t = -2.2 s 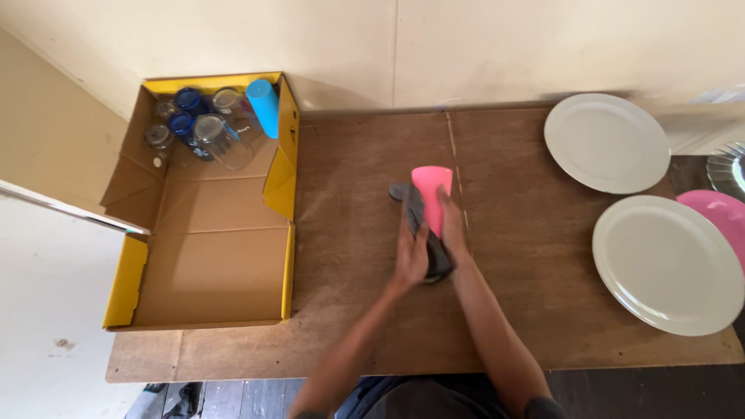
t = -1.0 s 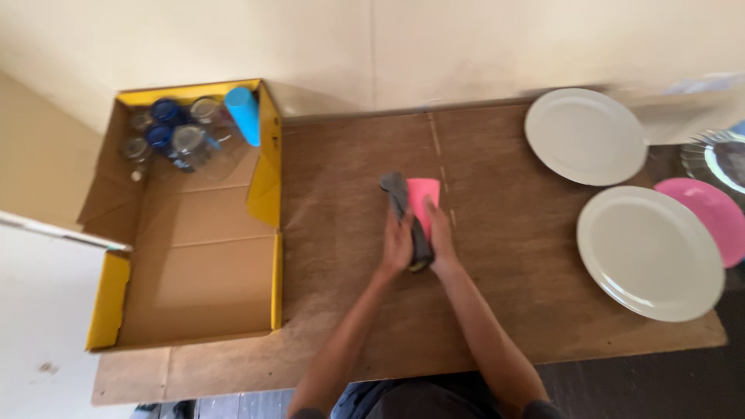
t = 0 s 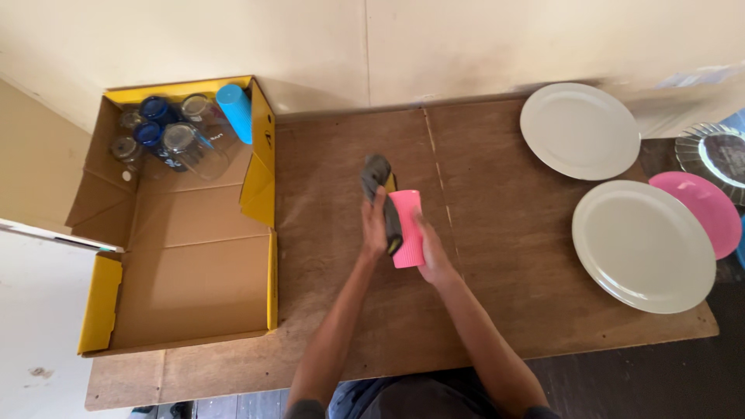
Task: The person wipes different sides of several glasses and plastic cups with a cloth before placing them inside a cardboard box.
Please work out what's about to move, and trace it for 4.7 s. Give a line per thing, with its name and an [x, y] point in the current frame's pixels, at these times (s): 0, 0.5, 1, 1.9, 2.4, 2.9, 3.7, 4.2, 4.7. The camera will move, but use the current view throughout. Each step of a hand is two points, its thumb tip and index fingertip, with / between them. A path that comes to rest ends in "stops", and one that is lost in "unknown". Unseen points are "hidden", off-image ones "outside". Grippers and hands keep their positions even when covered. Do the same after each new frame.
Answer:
pink plastic cup: [406, 228] [413, 191] [405, 227] [413, 204] [409, 232] [421, 195] [420, 232] [429, 192] [411, 224]
grey and yellow cloth: [383, 203] [403, 236] [382, 208] [401, 226] [388, 201] [408, 235] [397, 196] [412, 231] [389, 207]
left hand: [381, 190]/[389, 186] [407, 232]/[391, 206] [379, 191]/[371, 175] [404, 225]/[389, 197] [380, 185]/[390, 188] [409, 232]/[400, 209] [389, 180]/[400, 181] [415, 227]/[407, 204] [384, 190]/[388, 181]
right hand: [418, 209]/[398, 208] [420, 179]/[421, 172] [414, 211]/[398, 210] [424, 190]/[420, 185] [420, 215]/[401, 212] [428, 185]/[432, 176] [432, 216]/[413, 213] [440, 184]/[437, 181] [425, 209]/[408, 207]

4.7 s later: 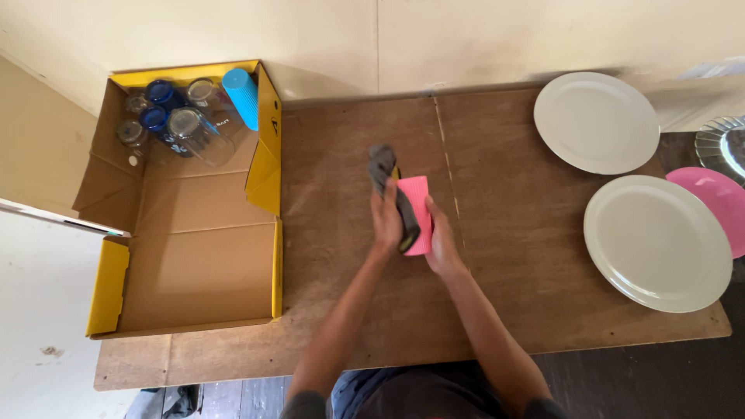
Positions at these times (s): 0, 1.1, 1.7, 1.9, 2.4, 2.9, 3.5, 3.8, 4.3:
pink plastic cup: [417, 215] [399, 199] [415, 201] [412, 178] [401, 191] [412, 199] [397, 194] [398, 219] [423, 187]
grey and yellow cloth: [395, 198] [386, 214] [398, 198] [400, 211] [382, 196] [395, 204] [385, 214] [373, 188] [414, 229]
left hand: [390, 180]/[395, 172] [381, 199]/[377, 183] [393, 186]/[393, 172] [401, 205]/[391, 182] [383, 187]/[373, 168] [391, 190]/[389, 175] [386, 207]/[365, 183] [363, 169]/[374, 173] [416, 224]/[398, 199]
right hand: [432, 200]/[414, 199] [407, 195]/[403, 187] [418, 196]/[403, 195] [417, 168]/[403, 177] [410, 188]/[405, 184] [416, 196]/[401, 195] [412, 188]/[405, 187] [409, 205]/[393, 202] [431, 179]/[418, 177]

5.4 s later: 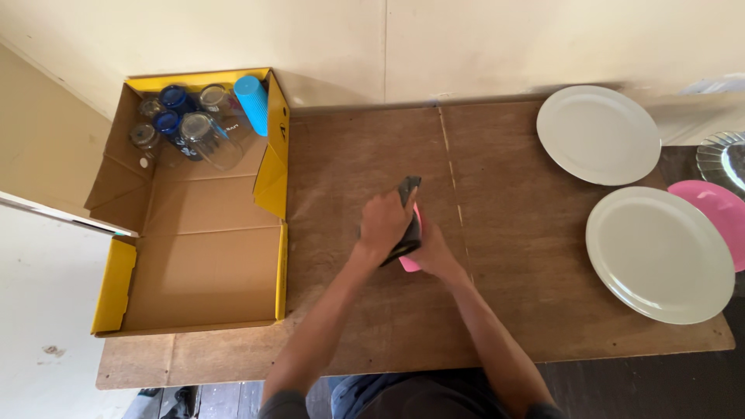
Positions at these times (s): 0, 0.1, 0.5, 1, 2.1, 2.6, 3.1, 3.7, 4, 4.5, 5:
pink plastic cup: [414, 241] [407, 261] [416, 235] [413, 229] [411, 226] [405, 259] [416, 225] [398, 208] stops
grey and yellow cloth: [402, 226] [401, 224] [403, 218] [394, 212] [391, 211] [406, 222] [394, 215] [377, 202] [384, 201] stops
left hand: [413, 190]/[398, 203] [415, 189]/[398, 204] [412, 184]/[396, 205] [399, 183]/[395, 207] [393, 178]/[394, 200] [417, 186]/[396, 201] [404, 186]/[400, 200] [368, 166]/[361, 192] [381, 172]/[377, 192] [375, 168]/[372, 184] [378, 168]/[371, 188]
right hand: [392, 244]/[398, 211] [390, 244]/[404, 203] [410, 225]/[398, 217] [407, 231]/[395, 220] [410, 226]/[393, 218] [387, 245]/[401, 210] [425, 218]/[399, 218] [395, 232]/[413, 204] [427, 213]/[402, 227] [418, 220]/[403, 223] [410, 227]/[407, 223]

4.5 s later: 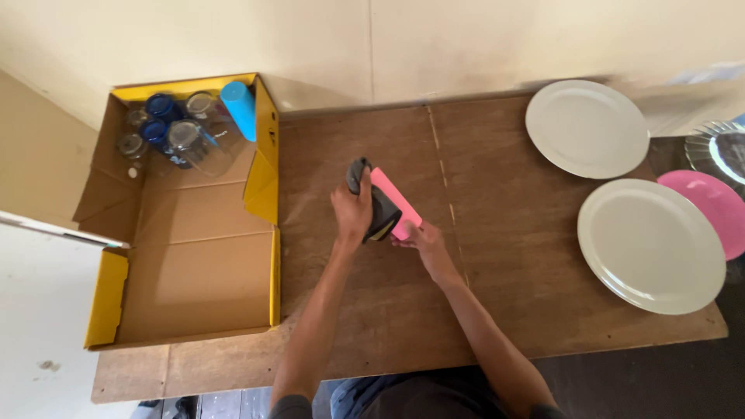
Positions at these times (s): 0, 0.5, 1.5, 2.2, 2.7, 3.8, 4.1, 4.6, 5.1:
pink plastic cup: [396, 205] [395, 210] [394, 207] [393, 207] [395, 209] [395, 241] [407, 224] [406, 222] [401, 248]
grey and yellow cloth: [376, 203] [378, 204] [375, 204] [372, 200] [375, 205] [398, 212] [396, 209] [390, 207] [401, 211]
left hand: [366, 170]/[364, 186] [369, 170]/[363, 190] [365, 169]/[361, 191] [362, 170]/[363, 193] [364, 168]/[358, 187] [403, 184]/[389, 191] [398, 176]/[390, 193] [392, 174]/[385, 188] [406, 178]/[398, 192]
right hand: [410, 221]/[397, 223] [403, 227]/[400, 224] [386, 234]/[409, 216] [420, 212]/[394, 235] [387, 235]/[411, 220] [378, 239]/[399, 207] [391, 241]/[389, 230] [396, 234]/[388, 231] [387, 239]/[387, 230]

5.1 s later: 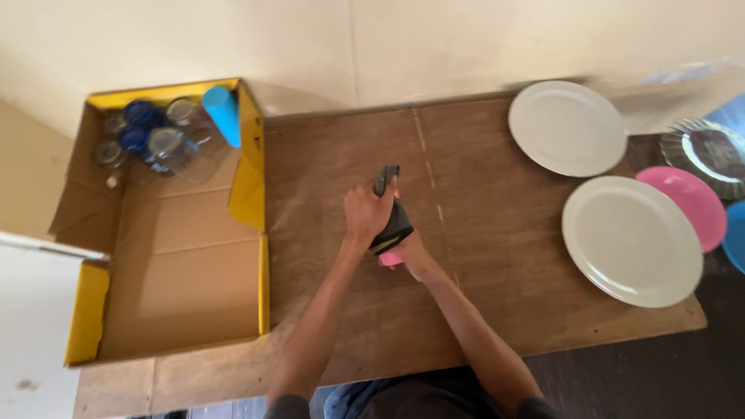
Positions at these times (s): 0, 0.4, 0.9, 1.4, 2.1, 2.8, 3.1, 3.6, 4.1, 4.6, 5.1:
pink plastic cup: [391, 250] [388, 220] [382, 255] [388, 222] [390, 233] [395, 219] [393, 224] [391, 249] [401, 220] [395, 230] [402, 219]
grey and yellow cloth: [391, 214] [362, 207] [386, 216] [371, 209] [386, 216] [372, 211] [379, 214] [391, 216] [379, 208] [387, 213] [378, 206]
left hand: [395, 181]/[387, 195] [358, 172]/[364, 181] [388, 184]/[372, 197] [369, 173]/[369, 186] [387, 182]/[374, 193] [371, 181]/[373, 198] [381, 183]/[372, 192] [394, 184]/[382, 192] [378, 178]/[381, 191] [393, 181]/[377, 197] [377, 174]/[381, 189]
right hand: [377, 242]/[377, 233] [398, 231]/[377, 235] [371, 242]/[374, 236] [387, 234]/[374, 232] [374, 245]/[376, 235] [407, 226]/[380, 236] [383, 234]/[377, 220] [377, 230]/[378, 216] [410, 220]/[386, 221] [377, 238]/[378, 209] [411, 218]/[383, 220]

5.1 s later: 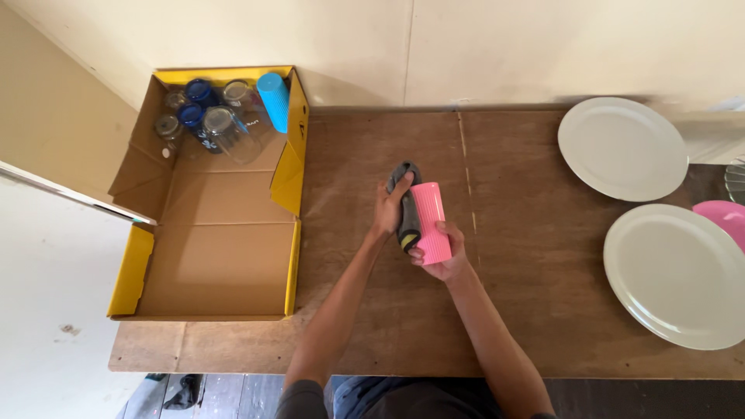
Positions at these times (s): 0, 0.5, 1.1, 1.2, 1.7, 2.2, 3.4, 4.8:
pink plastic cup: [431, 222] [423, 232] [431, 228] [430, 228] [423, 237] [423, 224] [413, 213] [407, 235]
left hand: [410, 175]/[413, 190] [423, 182]/[407, 198] [406, 176]/[413, 185] [413, 177]/[414, 194] [418, 181]/[406, 197] [401, 176]/[405, 185] [386, 170]/[382, 189] [405, 177]/[393, 192]
right hand: [441, 222]/[412, 221] [409, 232]/[409, 223] [444, 228]/[416, 233] [433, 230]/[412, 233] [413, 231]/[408, 221] [433, 223]/[408, 225] [406, 228]/[415, 206] [396, 238]/[401, 245]

